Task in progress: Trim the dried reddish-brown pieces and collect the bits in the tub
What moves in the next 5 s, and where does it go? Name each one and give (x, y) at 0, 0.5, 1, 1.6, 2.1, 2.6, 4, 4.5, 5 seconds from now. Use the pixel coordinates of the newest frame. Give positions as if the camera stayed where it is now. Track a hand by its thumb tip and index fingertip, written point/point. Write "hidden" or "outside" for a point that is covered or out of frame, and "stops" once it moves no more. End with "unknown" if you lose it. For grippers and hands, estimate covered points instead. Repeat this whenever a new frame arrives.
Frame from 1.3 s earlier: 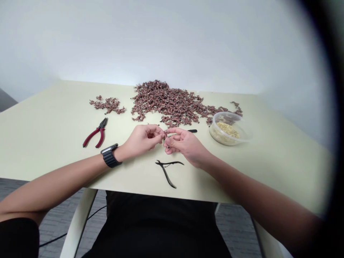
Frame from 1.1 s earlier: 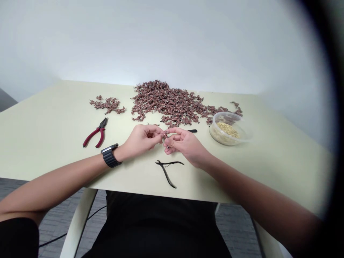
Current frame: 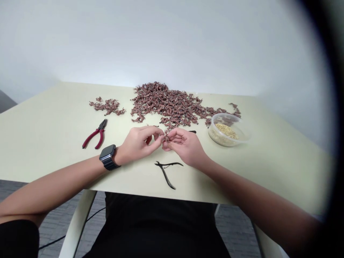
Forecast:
left hand: (162, 139)/(163, 138) (159, 145)/(163, 143) (163, 138)/(162, 142) (163, 141)/(163, 143) (162, 141)/(162, 143) (162, 142)/(164, 142) (163, 143)/(162, 146) (165, 144)/(163, 147) (163, 144)/(164, 150)
right hand: (163, 145)/(167, 141) (159, 149)/(166, 148) (167, 145)/(169, 146) (171, 144)/(167, 146) (168, 146)/(167, 148) (162, 149)/(168, 148) (169, 145)/(168, 147) (169, 146)/(168, 147) (167, 149)/(167, 150)

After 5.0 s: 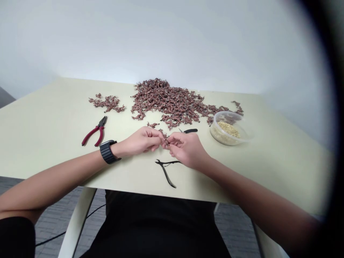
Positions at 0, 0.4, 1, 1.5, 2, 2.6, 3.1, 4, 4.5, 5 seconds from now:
small reddish-brown cluster: (166, 142) (166, 142) (166, 143) (167, 143) (167, 135) (168, 135) (168, 136) (167, 138) stops
left hand: (164, 142)/(164, 148) (164, 143)/(164, 150) (162, 145)/(158, 152) (162, 146)/(158, 147) (164, 128)/(164, 131) (166, 134)/(166, 136) (167, 135)/(166, 138) (166, 137)/(165, 139) (165, 137)/(164, 140) (165, 138)/(163, 140)
right hand: (168, 147)/(167, 148) (165, 149)/(168, 149) (160, 155)/(169, 151) (163, 153)/(169, 153) (163, 144)/(170, 141) (163, 142)/(170, 140) (163, 143)/(169, 143) (165, 143)/(169, 144) stops

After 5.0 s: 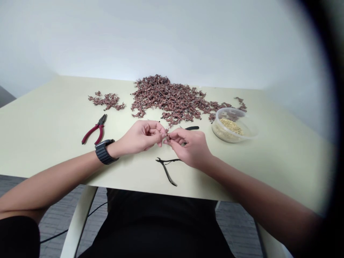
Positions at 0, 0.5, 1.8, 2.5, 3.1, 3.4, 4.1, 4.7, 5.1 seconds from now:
small reddish-brown cluster: (167, 138) (164, 132) (174, 138) stops
small reddish-brown piece: hidden hidden hidden hidden (155, 83) (158, 90) (168, 119) hidden hidden
left hand: (166, 136)/(163, 138) (159, 132)/(160, 131) unknown
right hand: (168, 140)/(169, 141) (170, 137)/(168, 137) (224, 129)/(224, 130) (220, 128)/(223, 128) (225, 127)/(226, 127) (227, 126)/(226, 126) (188, 117)/(185, 118) (172, 131)/(172, 134) (173, 133)/(174, 136)

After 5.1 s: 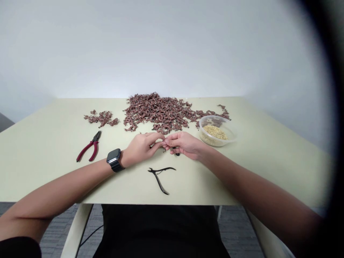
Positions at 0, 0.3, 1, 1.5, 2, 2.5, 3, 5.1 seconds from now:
left hand: (162, 143)/(165, 141) (160, 144)/(164, 143) (163, 140)/(163, 133) (164, 139)/(164, 142) (165, 142)/(162, 148) (165, 144)/(161, 150) (164, 145)/(157, 150) (164, 141)/(166, 142)
right hand: (163, 144)/(165, 146) (164, 145)/(165, 145) (165, 139)/(166, 140) (164, 135)/(165, 138) (165, 138)/(165, 141) (164, 140)/(165, 143) (164, 141)/(165, 144) unknown

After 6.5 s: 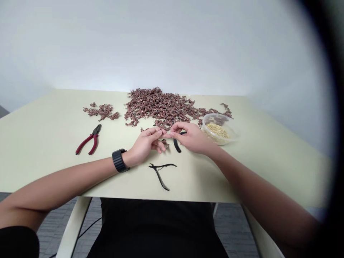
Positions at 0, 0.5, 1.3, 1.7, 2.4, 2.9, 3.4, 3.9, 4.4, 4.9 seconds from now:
left hand: (165, 132)/(165, 135) (162, 131)/(164, 134) (161, 132)/(164, 133) (168, 134)/(169, 140) (170, 136)/(172, 141) (168, 138)/(168, 144) (168, 141)/(168, 146) (170, 139)/(169, 143) (169, 139)/(168, 143) (171, 139)/(170, 142)

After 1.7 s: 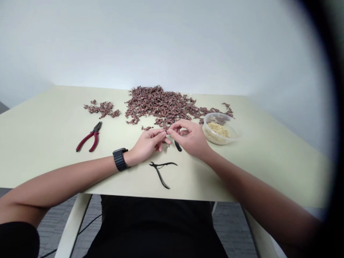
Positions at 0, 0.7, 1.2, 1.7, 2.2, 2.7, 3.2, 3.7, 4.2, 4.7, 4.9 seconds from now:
left hand: (169, 133)/(170, 139) (170, 135)/(172, 140) (168, 136)/(169, 143) (169, 140)/(169, 145) (170, 137)/(170, 142) (169, 138)/(168, 142) (171, 137)/(171, 141) (171, 135)/(171, 140) (171, 136)/(169, 138) (169, 139)/(166, 138) (165, 143)/(166, 138)
right hand: (172, 131)/(170, 133) (172, 132)/(171, 135) (172, 134)/(171, 137) (170, 131)/(171, 136) (173, 133)/(172, 136) (170, 132)/(171, 135) (173, 133)/(172, 135) (173, 133)/(173, 135) (173, 134)/(172, 136) (173, 135)/(172, 139) (169, 136)/(172, 140)

